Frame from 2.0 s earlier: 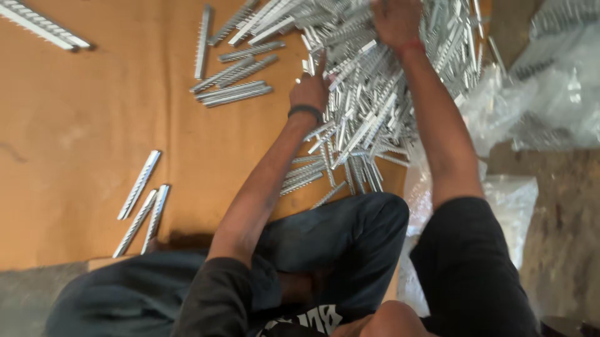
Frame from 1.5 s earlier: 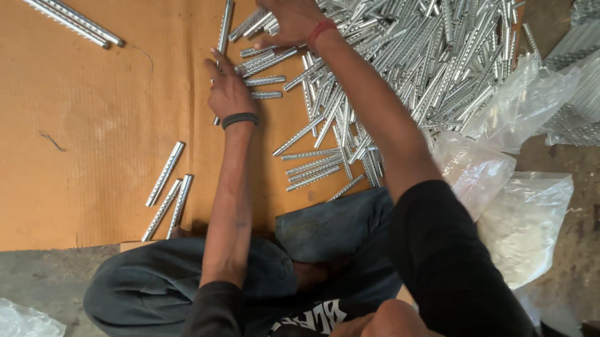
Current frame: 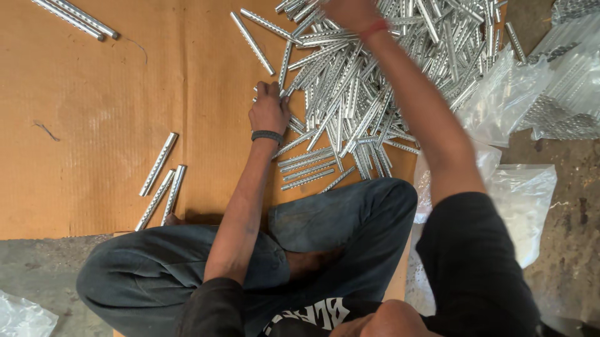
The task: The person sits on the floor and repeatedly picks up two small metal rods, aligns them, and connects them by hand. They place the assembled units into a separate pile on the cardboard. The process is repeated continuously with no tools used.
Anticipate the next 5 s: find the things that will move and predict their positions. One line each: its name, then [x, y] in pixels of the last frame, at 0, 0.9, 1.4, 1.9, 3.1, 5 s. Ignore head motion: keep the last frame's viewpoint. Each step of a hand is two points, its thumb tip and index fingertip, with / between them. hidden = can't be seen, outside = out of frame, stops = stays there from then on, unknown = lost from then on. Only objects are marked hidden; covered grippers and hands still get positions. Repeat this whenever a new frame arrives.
left hand: [284, 98]/[277, 88] [273, 106]/[268, 80] [280, 106]/[276, 77] [279, 106]/[275, 77] [276, 108]/[274, 78] [239, 115]/[230, 113]

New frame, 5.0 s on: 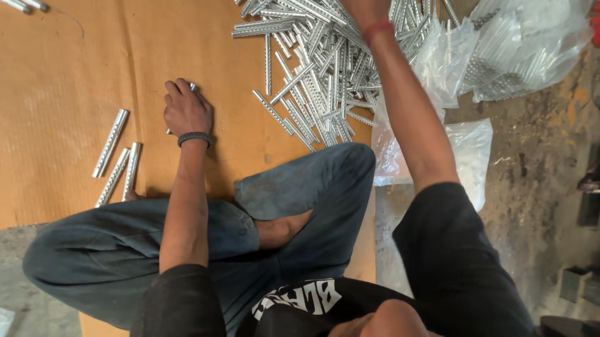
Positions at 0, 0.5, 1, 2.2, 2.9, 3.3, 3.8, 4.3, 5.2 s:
bunch of short silver rods: [285, 134] [285, 134] [285, 134] [285, 134] [285, 134] [292, 118] [292, 139] hidden hidden

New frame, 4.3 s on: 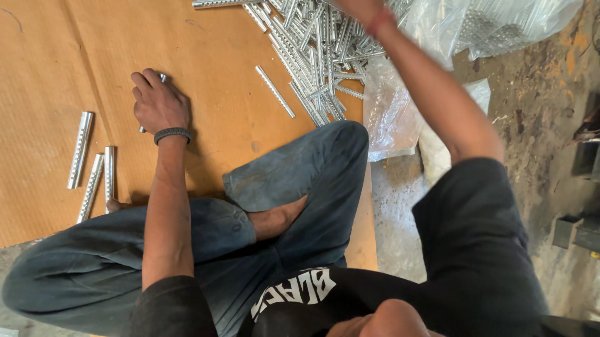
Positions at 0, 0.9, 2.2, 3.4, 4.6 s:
handful of silver tubes: hidden hidden [252, 91] [192, 82] hidden
left hand: [164, 84]/[154, 81] [164, 84]/[154, 81] [164, 85]/[154, 81] [167, 82]/[156, 64] [225, 53]/[205, 41]

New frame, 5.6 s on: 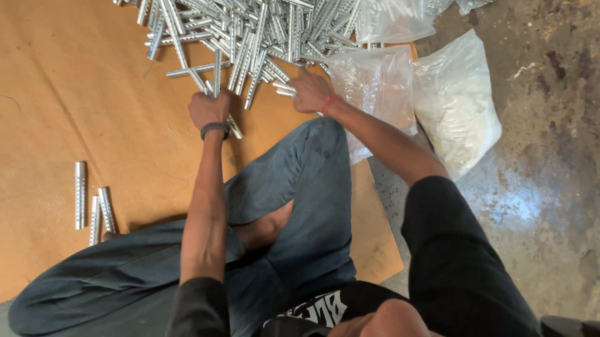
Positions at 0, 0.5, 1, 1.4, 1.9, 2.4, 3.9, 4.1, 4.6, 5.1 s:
short metal rod: hidden hidden hidden [196, 152] [183, 162] [180, 181] [189, 171] [187, 170] [186, 172] [182, 173]
perforated silver tube: [107, 212] [107, 212] [107, 212] [107, 212] [118, 171] [116, 167] hidden hidden hidden hidden
perforated silver tube: [95, 221] [95, 221] [95, 221] [95, 221] [95, 221] [95, 221] [92, 219] [96, 214] [117, 217] [107, 214]
handful of silver tubes: [215, 95] outside hidden hidden hidden hidden hidden hidden hidden hidden
left hand: [221, 92]/[212, 103] outside/[244, 4] outside [137, 161]/[129, 163] [98, 158]/[96, 155] [83, 159]/[92, 150] [86, 188]/[76, 194] [93, 181]/[83, 187] [114, 187]/[103, 190] [110, 193]/[103, 192]

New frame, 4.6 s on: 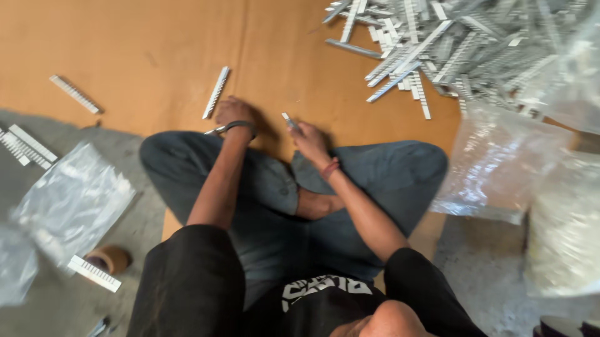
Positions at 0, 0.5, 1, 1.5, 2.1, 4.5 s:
perforated silver tube: [223, 127] [219, 121] [249, 92] [264, 92] hidden hidden
left hand: [237, 104]/[228, 102] [232, 107]/[228, 104] [232, 74]/[239, 72] [250, 71]/[257, 69] outside outside

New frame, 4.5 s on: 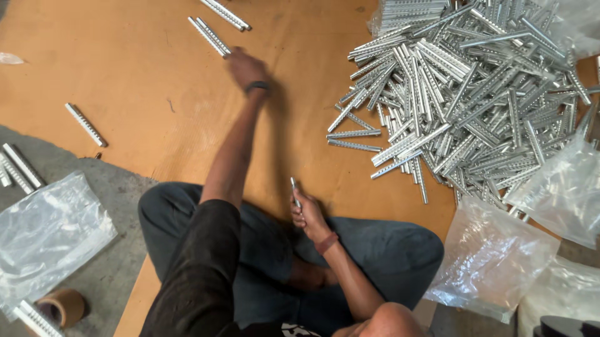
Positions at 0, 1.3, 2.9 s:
perforated silver tube: [215, 36] [283, 137] hidden
left hand: [249, 57]/[239, 51] [288, 131]/[270, 124] [316, 47]/[302, 39]

